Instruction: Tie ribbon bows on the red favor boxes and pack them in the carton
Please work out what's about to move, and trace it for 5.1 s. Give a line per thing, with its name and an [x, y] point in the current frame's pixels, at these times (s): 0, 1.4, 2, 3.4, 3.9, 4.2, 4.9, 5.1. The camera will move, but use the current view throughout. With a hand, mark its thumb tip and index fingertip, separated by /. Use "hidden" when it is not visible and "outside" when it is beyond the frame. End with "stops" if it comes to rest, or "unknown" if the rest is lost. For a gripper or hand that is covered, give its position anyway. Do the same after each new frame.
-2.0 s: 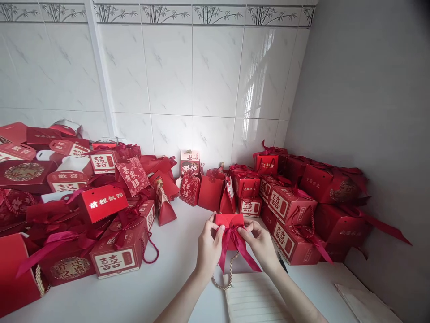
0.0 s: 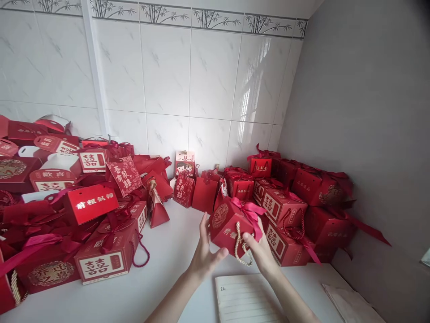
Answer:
red favor box with pink bow and gold rope handles: [232, 226] [234, 223] [235, 222] [229, 234] [230, 235] [232, 241] [227, 246] [229, 247]
left hand: [228, 249]/[208, 212] [217, 228]/[211, 238] [220, 233]/[216, 242] [225, 246]/[228, 252] [227, 249]/[231, 256] [233, 261]/[237, 267] [213, 231]/[216, 209] [216, 238]/[216, 210]
right hand: [248, 226]/[242, 213] [236, 238]/[248, 212] [238, 235]/[251, 211] [230, 249]/[245, 221] [231, 251]/[247, 223] [234, 260]/[250, 231] [226, 269]/[245, 230] [228, 272]/[248, 230]

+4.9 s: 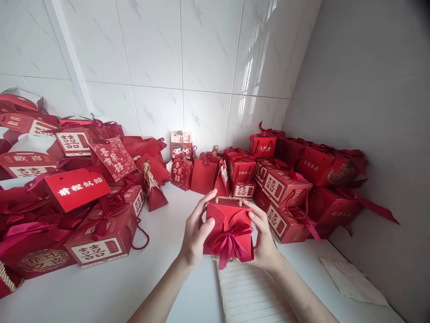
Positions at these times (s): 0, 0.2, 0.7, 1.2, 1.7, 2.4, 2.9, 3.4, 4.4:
red favor box with pink bow and gold rope handles: [228, 230] [230, 230] [232, 232] [234, 222] [239, 218] [241, 220] [236, 215] stops
left hand: [212, 215]/[215, 191] [216, 222]/[216, 193] [216, 237]/[217, 203] [222, 232]/[218, 211] [229, 237]/[232, 237] [231, 244]/[236, 245] [228, 230]/[231, 232] [208, 204]/[211, 206] [200, 203]/[213, 201]
right hand: [227, 250]/[248, 213] [229, 253]/[252, 214] [230, 255]/[256, 225] [234, 242]/[251, 208] [236, 236]/[266, 206] [238, 235]/[270, 212] [235, 231]/[254, 198] [245, 218]/[245, 196] [243, 223]/[250, 196]

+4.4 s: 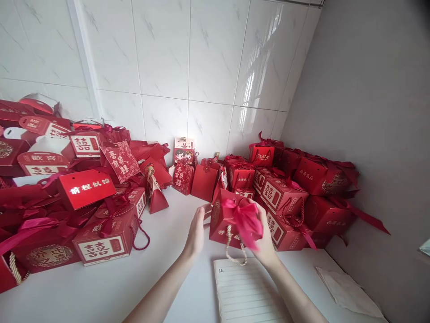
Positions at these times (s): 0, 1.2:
left hand: [201, 207]/[214, 205] [224, 234]/[229, 234]
right hand: [241, 228]/[249, 202] [236, 237]/[260, 207]

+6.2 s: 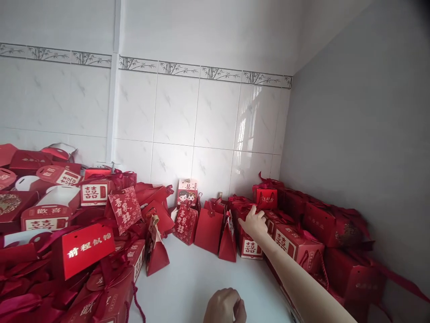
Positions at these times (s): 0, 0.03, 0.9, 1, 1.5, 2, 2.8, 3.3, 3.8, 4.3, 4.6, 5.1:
red favor box with crimson bow and red cord handles: [247, 218] [247, 218] [234, 277] [239, 279] [239, 278] [242, 282] [246, 278] [246, 278] [246, 277] [248, 274] stops
left hand: [236, 303]/[238, 317] [236, 303]/[238, 317] [215, 265]/[219, 258] [214, 264]/[217, 256] [229, 275]/[224, 270] [240, 288]/[225, 265] [235, 283]/[232, 291] [236, 285]/[234, 294] [234, 285]/[226, 296] [234, 285]/[227, 299] [231, 286]/[223, 298] [228, 291]/[218, 297]
right hand: [239, 218]/[251, 205] [239, 217]/[251, 204] [255, 309]/[251, 260] [260, 313]/[252, 260] [259, 289]/[255, 258] [255, 293]/[251, 255] [255, 273]/[253, 253] [255, 274]/[256, 254] [258, 274]/[255, 262] [261, 268]/[257, 264] stops

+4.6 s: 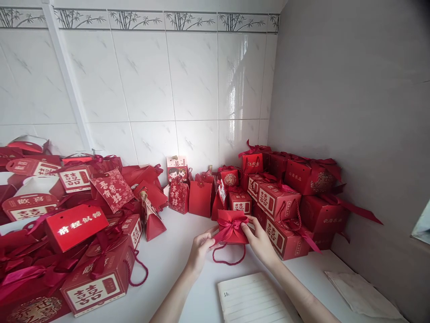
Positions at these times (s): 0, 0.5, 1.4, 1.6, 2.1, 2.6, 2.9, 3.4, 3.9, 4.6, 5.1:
red favor box with crimson bow and red cord handles: [232, 228] [232, 228] [233, 229] [233, 229] [228, 234] stops
left hand: [216, 238]/[210, 248] [214, 242]/[205, 248] [217, 247]/[210, 254] [216, 245]/[209, 253] [209, 231]/[210, 224] [213, 232]/[215, 234] [216, 230]/[216, 233] [218, 228]/[215, 229] [218, 230]/[215, 234] [216, 232]/[214, 232] [211, 228]/[206, 244]
right hand: [243, 222]/[241, 219] [243, 222]/[242, 219] [234, 243]/[243, 208] [235, 244]/[243, 207] [232, 251]/[237, 213] stops

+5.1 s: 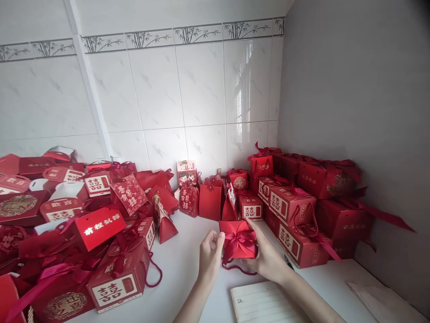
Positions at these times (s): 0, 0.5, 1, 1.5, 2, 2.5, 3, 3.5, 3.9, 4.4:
red favor box with crimson bow and red cord handles: [238, 240] [239, 241] [241, 250] [240, 251] [239, 244] stops
left hand: [223, 231]/[218, 248] [225, 234]/[220, 245] [227, 239]/[219, 249] [225, 235]/[217, 248] [221, 233]/[220, 245] [223, 240]/[220, 245] [221, 243]/[216, 248] [222, 236]/[216, 247] stops

